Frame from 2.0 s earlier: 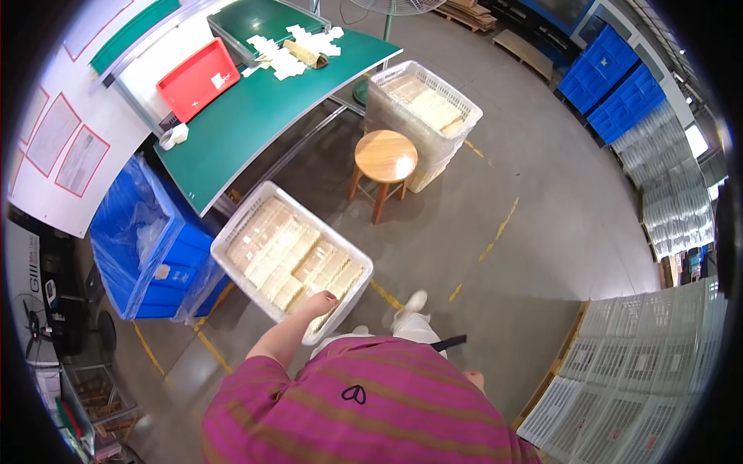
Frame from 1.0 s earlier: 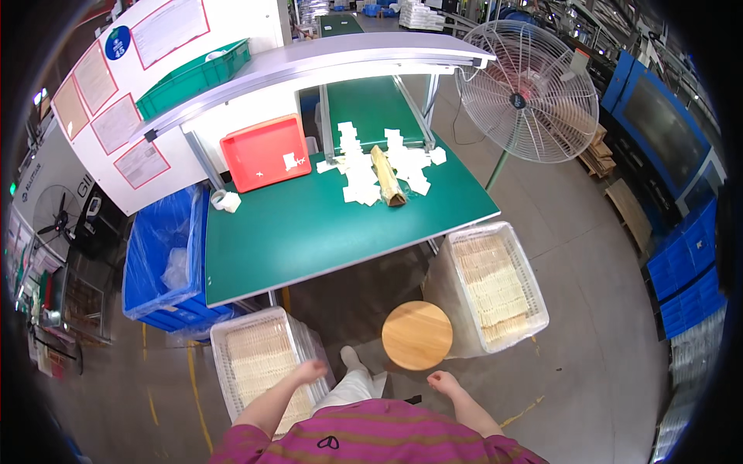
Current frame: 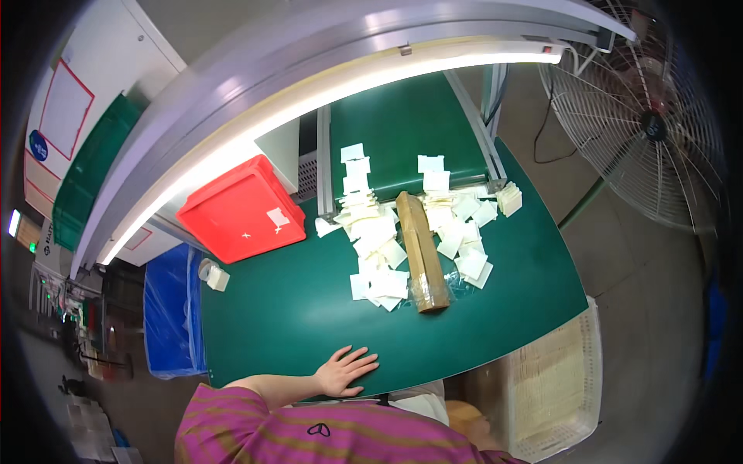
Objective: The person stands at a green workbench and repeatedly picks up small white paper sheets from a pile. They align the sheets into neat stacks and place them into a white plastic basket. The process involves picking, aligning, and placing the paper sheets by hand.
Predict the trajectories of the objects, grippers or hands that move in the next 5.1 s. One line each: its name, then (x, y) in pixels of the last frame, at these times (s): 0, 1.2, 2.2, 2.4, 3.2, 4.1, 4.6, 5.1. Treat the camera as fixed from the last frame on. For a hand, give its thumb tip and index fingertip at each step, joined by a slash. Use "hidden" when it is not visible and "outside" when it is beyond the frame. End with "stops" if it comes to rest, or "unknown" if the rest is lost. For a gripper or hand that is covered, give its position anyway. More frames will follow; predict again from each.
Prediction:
stack of white paper sheets: (218, 278) (218, 278) (218, 278) (218, 276) (324, 355) (349, 326) (338, 317) (335, 322)
left hand: (361, 389)/(376, 364) (374, 372)/(379, 351) (234, 279)/(206, 285) (233, 273)/(205, 276) (340, 364)/(318, 330) (348, 320)/(359, 295) (353, 315)/(338, 287) (347, 315)/(350, 292)
right hand: (467, 421)/(478, 419) (457, 386)/(458, 373) (392, 377)/(383, 375) (393, 380)/(387, 376) (367, 374)/(362, 339) (412, 279)/(409, 263) (376, 309)/(373, 296) (354, 316)/(350, 309)

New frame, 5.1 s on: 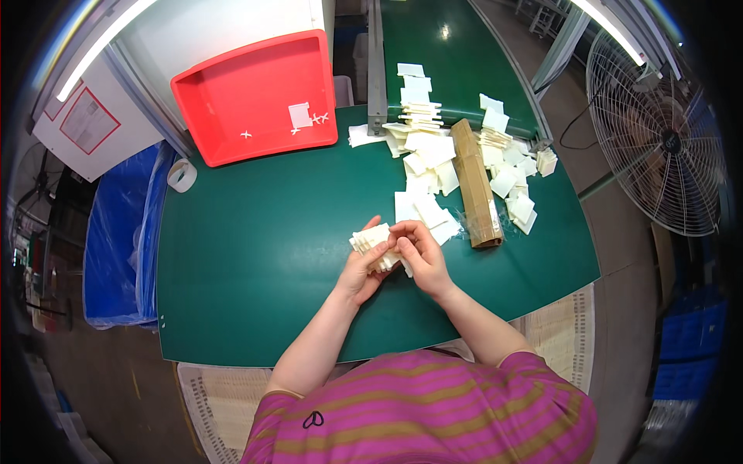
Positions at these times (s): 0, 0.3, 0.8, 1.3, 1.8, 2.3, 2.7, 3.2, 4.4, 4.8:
stack of white paper sheets: (375, 246) (382, 254) (377, 243) (384, 250) (387, 256) (408, 280) (409, 258) (405, 255) (266, 448) (266, 441)
left hand: (386, 241)/(378, 218) (394, 254)/(394, 225) (378, 235)/(381, 217) (386, 241)/(388, 226) (389, 250)/(401, 234) (398, 250)/(393, 224) (385, 259)/(394, 226) (419, 274)/(398, 225) (280, 448)/(262, 451) (279, 439)/(258, 441)
right hand: (400, 240)/(393, 232) (404, 236)/(396, 225) (428, 227)/(438, 213) (411, 231)/(407, 223) (408, 270)/(403, 257) (413, 296)/(408, 256) (404, 273)/(413, 230) (407, 267)/(408, 232) (330, 341)/(304, 326) (332, 339)/(305, 326)

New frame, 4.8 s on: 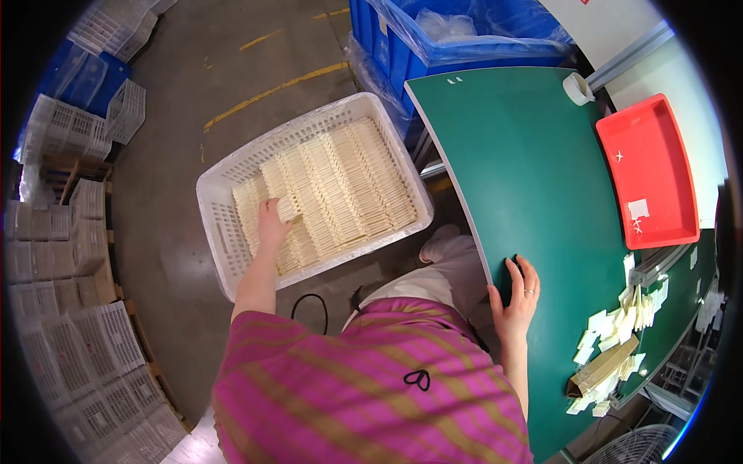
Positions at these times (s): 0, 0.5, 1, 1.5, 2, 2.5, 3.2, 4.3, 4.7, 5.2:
stack of white paper sheets: hidden hidden hidden hidden hidden (573, 338) (554, 308) (563, 310) (564, 300) (563, 303)
left hand: (288, 222)/(277, 198) (297, 217)/(281, 191) (294, 218)/(281, 187) (286, 181)/(258, 164) (557, 280)/(569, 277) (580, 311)/(571, 326) (572, 295)/(567, 313) (578, 296)/(575, 307) (576, 292)/(575, 299) (579, 290)/(576, 305)
right hand: (493, 288)/(511, 262) (494, 290)/(511, 264) (491, 286)/(510, 261) (487, 302)/(505, 279) (566, 349)/(582, 351) (561, 340)/(583, 343) (561, 339)/(580, 343) (581, 317)/(598, 317) (578, 320)/(588, 331) (580, 326)/(596, 321)

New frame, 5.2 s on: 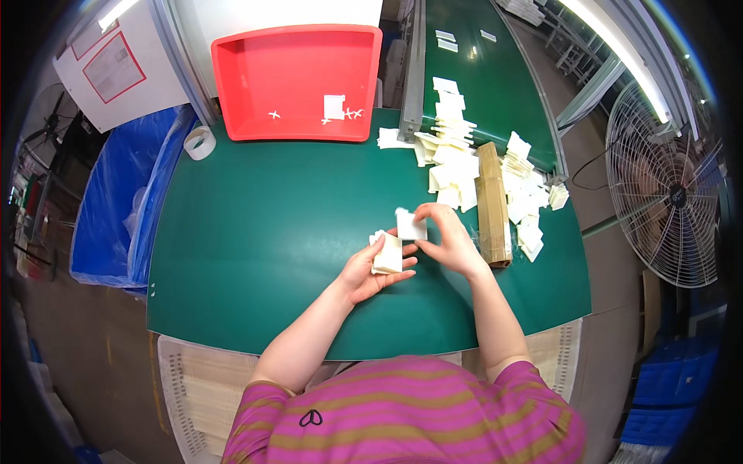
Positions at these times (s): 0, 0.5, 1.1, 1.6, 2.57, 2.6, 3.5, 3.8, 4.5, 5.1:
stack of white paper sheets: (387, 253) (381, 244) (373, 236) (376, 240) (379, 243) (377, 244) (391, 255) (381, 244) stops
left hand: (378, 232)/(401, 232) (377, 228)/(390, 219) (364, 222)/(378, 211) (371, 227)/(381, 212) (368, 224)/(382, 215) (369, 224)/(383, 217) (400, 262)/(403, 231) (386, 242)/(387, 220) (385, 238)/(390, 222) (376, 233)/(384, 223)
right hand: (422, 239)/(422, 219) (444, 154)/(464, 143) (424, 256)/(433, 230) (412, 242)/(428, 232) (399, 230)/(390, 218) (393, 235)/(382, 223) (410, 280)/(406, 252) (444, 245)/(442, 230) (417, 242)/(415, 212) (423, 266)/(413, 242)

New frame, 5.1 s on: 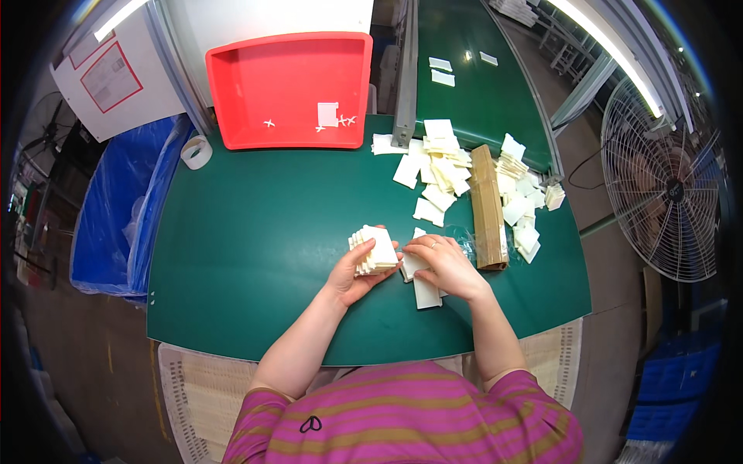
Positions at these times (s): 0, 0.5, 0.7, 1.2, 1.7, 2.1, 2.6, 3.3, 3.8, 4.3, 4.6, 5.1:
stack of white paper sheets: (374, 249) (374, 249) (374, 249) (374, 250) (370, 249) (380, 256) (382, 261) (386, 265) (392, 275) (401, 299) (384, 269) (369, 246)
white paper sheet: (427, 293) (427, 293) (427, 293) (427, 293) (425, 291) (427, 266) hidden hidden hidden hidden hidden hidden
left hand: (371, 239)/(379, 230) (373, 240)/(379, 228) (377, 242)/(379, 227) (376, 243)/(380, 230) (371, 241)/(375, 228) (385, 254)/(389, 235) (392, 261)/(391, 238) (391, 261)/(398, 242) (385, 262)/(407, 258) (407, 295)/(414, 270) (362, 233)/(378, 226) (330, 226)/(356, 210)
right hand: (419, 272)/(409, 248) (418, 266)/(418, 248) (415, 252)/(420, 237) (399, 264)/(403, 241) (424, 312)/(424, 272) (420, 280)/(432, 249) (394, 249)/(395, 235) (418, 247)/(418, 232) (411, 269)/(407, 256) (408, 315)/(381, 278) (387, 291)/(384, 244) (364, 268)/(372, 222)

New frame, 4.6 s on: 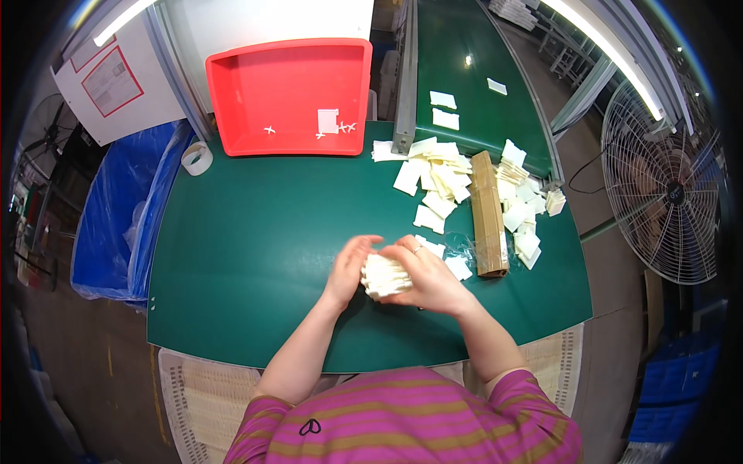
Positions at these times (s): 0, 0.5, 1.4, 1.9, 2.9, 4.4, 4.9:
stack of white paper sheets: (384, 276) (369, 253) (361, 260) (352, 278) (257, 446) hidden hidden
white paper sheet: (459, 268) (459, 268) (459, 268) (459, 268) hidden (448, 273) (419, 309)
left hand: (362, 240)/(379, 233) (330, 233)/(357, 217) (363, 271)/(354, 226) (352, 296)/(344, 261) (265, 454)/(247, 451) (241, 305)/(232, 280) (400, 276)/(427, 282)
right hand: (387, 298)/(384, 251) (364, 275)/(372, 229) (360, 273)/(363, 237) (357, 293)/(351, 242) (368, 277)/(356, 263) (466, 282)/(455, 263) (428, 302)/(422, 289)

